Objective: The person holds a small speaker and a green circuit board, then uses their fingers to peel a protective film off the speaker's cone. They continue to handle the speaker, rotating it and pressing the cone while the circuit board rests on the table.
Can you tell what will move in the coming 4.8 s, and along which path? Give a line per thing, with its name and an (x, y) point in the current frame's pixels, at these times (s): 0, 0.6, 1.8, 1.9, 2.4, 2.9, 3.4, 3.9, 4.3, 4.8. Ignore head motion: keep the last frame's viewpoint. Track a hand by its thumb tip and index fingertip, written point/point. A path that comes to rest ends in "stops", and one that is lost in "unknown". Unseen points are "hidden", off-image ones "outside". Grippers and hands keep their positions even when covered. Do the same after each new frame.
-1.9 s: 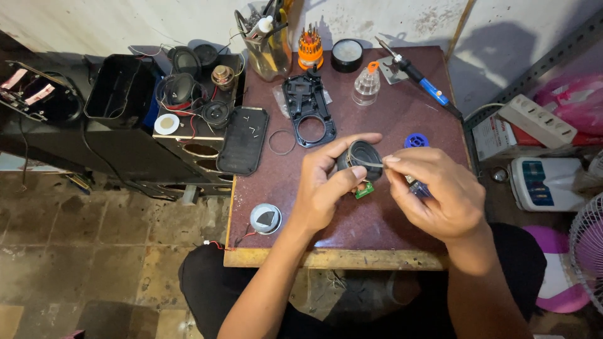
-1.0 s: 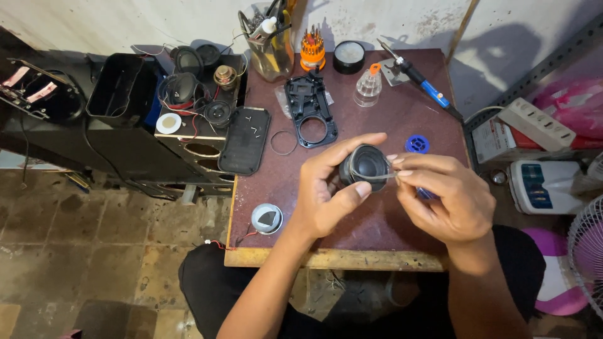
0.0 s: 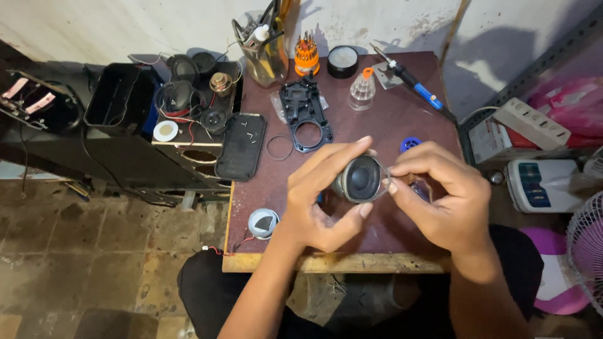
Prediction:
small round black speaker: (360, 178) (378, 180) (380, 185) (380, 186) (379, 191) (378, 191) (378, 196) (377, 196) (375, 197) (375, 202)
thin gray film ring: (368, 183) (381, 182) (381, 183) (383, 186) (383, 190) (381, 190) (380, 195) (379, 196) (377, 196) (380, 202)
left hand: (367, 202)/(366, 145) (380, 191)/(387, 155) (384, 199)/(386, 153) (384, 201)/(387, 156) (386, 209)/(390, 156) (385, 211)/(390, 163) (387, 216)/(393, 171) (383, 219)/(391, 174) (381, 221)/(387, 180) (381, 226)/(386, 194)
right hand: (389, 176)/(393, 177) (396, 170)/(403, 173) (384, 178)/(393, 158) (388, 171)/(393, 154) (384, 172)/(383, 163) (390, 170)/(385, 167) (385, 173)/(378, 171) (383, 173)/(380, 172) (384, 174)/(377, 172) (382, 179)/(370, 180)

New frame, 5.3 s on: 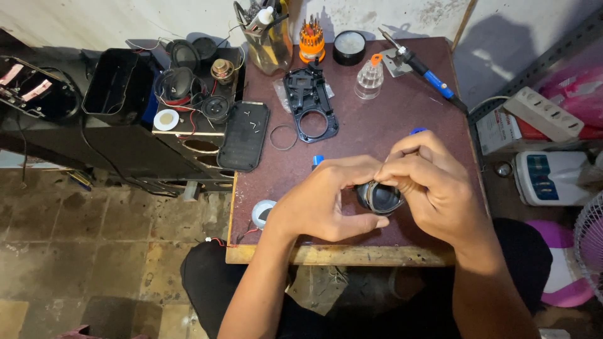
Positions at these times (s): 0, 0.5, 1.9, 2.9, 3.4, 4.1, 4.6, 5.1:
small round black speaker: (382, 197) (380, 199) (379, 200) (373, 197) (376, 187) (369, 176) (361, 161) (362, 167)
thin gray film ring: (386, 196) (385, 198) (384, 202) (382, 199) (391, 196) (390, 177) (379, 161) (371, 165)
left hand: (388, 223)/(392, 190) (384, 224)/(389, 195) (383, 227)/(385, 200) (375, 226)/(400, 172) (386, 221)/(396, 157) (385, 214)/(380, 141) (379, 207)/(364, 126) (378, 207)/(369, 131)
right hand: (388, 172)/(379, 174) (381, 181)/(370, 181) (391, 180)/(372, 194) (399, 184)/(381, 198) (397, 190)/(384, 198) (393, 186)/(407, 153) (381, 187)/(384, 168) (383, 181)/(377, 182)

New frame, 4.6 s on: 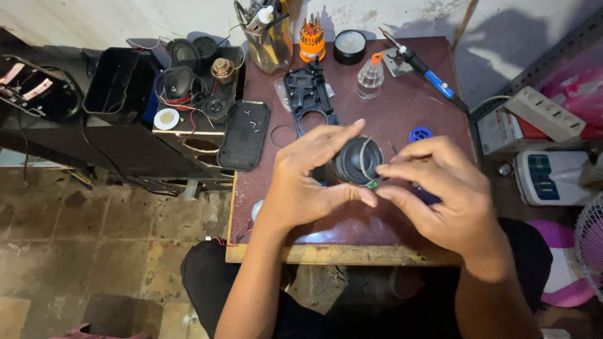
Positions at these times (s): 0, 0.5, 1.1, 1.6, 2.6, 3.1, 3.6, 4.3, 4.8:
small round black speaker: (359, 161) (360, 166) (354, 173) (354, 180) (356, 179) (359, 180) (362, 184) (344, 173) (335, 159)
thin gray film ring: (378, 160) (370, 164) (363, 170) (364, 177) (363, 179) (363, 181) (382, 164) (471, 118) (420, 123)
left hand: (378, 207)/(362, 125) (376, 206)/(367, 131) (368, 212)/(364, 140) (368, 220)/(370, 152) (369, 220)/(372, 152) (367, 216)/(375, 152) (369, 222)/(379, 157) (363, 204)/(354, 145) (358, 183)/(337, 130)
right hand: (379, 186)/(382, 168) (381, 181)/(376, 181) (375, 194)/(364, 181) (368, 201)/(366, 193) (369, 201)/(364, 194) (369, 201)/(364, 194) (384, 189)/(381, 181) (466, 129)/(467, 128) (420, 132)/(421, 130)

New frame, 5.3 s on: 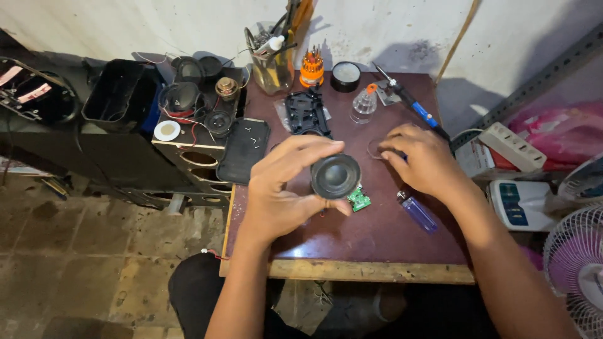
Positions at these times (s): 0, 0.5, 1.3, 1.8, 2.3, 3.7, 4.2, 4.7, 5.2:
small round black speaker: (335, 176) (344, 182) (350, 189) (351, 196) (347, 194) (354, 199) stops
left hand: (357, 204)/(340, 147) (361, 223)/(343, 151) (358, 223)/(357, 162) (356, 239)/(358, 168) (359, 231)/(354, 167) (358, 242)/(365, 165) (358, 241)/(366, 169) (357, 243)/(365, 170) (359, 246)/(366, 168)
right hand: (384, 153)/(380, 146) (365, 211)/(363, 208) (355, 214)/(360, 213) (365, 224)/(366, 219) (375, 212)/(384, 202) (360, 222)/(380, 194) (362, 223)/(378, 193) (358, 221)/(380, 194) (364, 226)/(381, 197)

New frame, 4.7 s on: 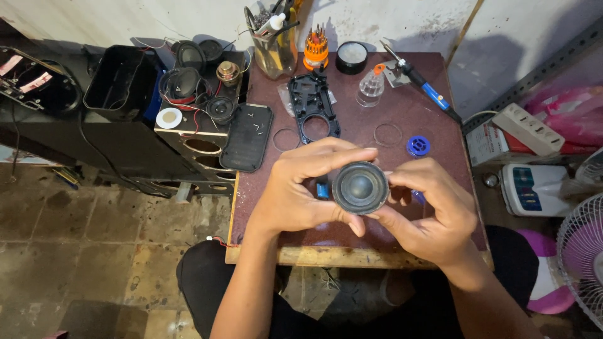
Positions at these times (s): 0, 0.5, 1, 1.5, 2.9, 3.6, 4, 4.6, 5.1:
small round black speaker: (360, 187) (360, 186) (359, 184) (338, 157) (378, 156) (299, 131) (258, 131) (243, 134) (249, 134)
green circuit board: hidden hidden hidden (367, 183) (367, 183) (367, 183) (367, 183) (359, 182) (390, 124)
blue cylindrical battery: (322, 186) (322, 186) (322, 186) (322, 186) (322, 186) (322, 186) (322, 186) (322, 186) (338, 163)
purple-blue lighter: (417, 196) (417, 196) (417, 196) (417, 196) (417, 196) (417, 196) (423, 186) (428, 187) (432, 187)
left hand: (362, 231)/(371, 155) (364, 234)/(371, 153) (362, 232)/(368, 153) (353, 173)/(347, 131) (380, 165)/(375, 150) (336, 150)/(269, 80) (298, 149)/(203, 80) (286, 149)/(177, 77) (292, 150)/(183, 76)
right hand: (364, 209)/(386, 180) (369, 214)/(387, 183) (369, 210)/(386, 179) (385, 173)/(389, 158) (367, 182)/(395, 132) (410, 162)/(413, 144) (408, 191)/(415, 177) (359, 203)/(347, 168) (385, 147)/(384, 107)

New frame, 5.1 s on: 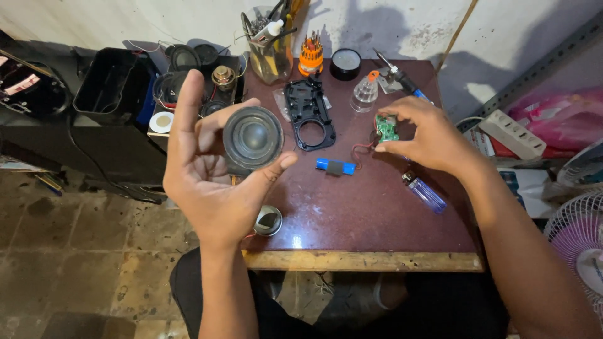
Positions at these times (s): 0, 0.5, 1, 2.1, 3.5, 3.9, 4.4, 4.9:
small round black speaker: (253, 137) (280, 139) (350, 189) (372, 185) (374, 187) (374, 188) (378, 193) (377, 197)
blue cylindrical battery: (335, 167) (340, 153) stops
left hand: (296, 153)/(189, 80) (318, 157)/(236, 76) (358, 213)/(356, 150) (358, 196)/(363, 179) (369, 209)/(365, 198) (369, 205)/(366, 197) (370, 213)/(367, 193) (356, 202)/(355, 182)
right hand: (381, 151)/(378, 113) (375, 139)/(388, 115) (377, 171)/(368, 146) (367, 201)/(375, 170) (362, 207)/(380, 166) (365, 205)/(379, 168) (366, 214)/(384, 172) (369, 207)/(384, 177)

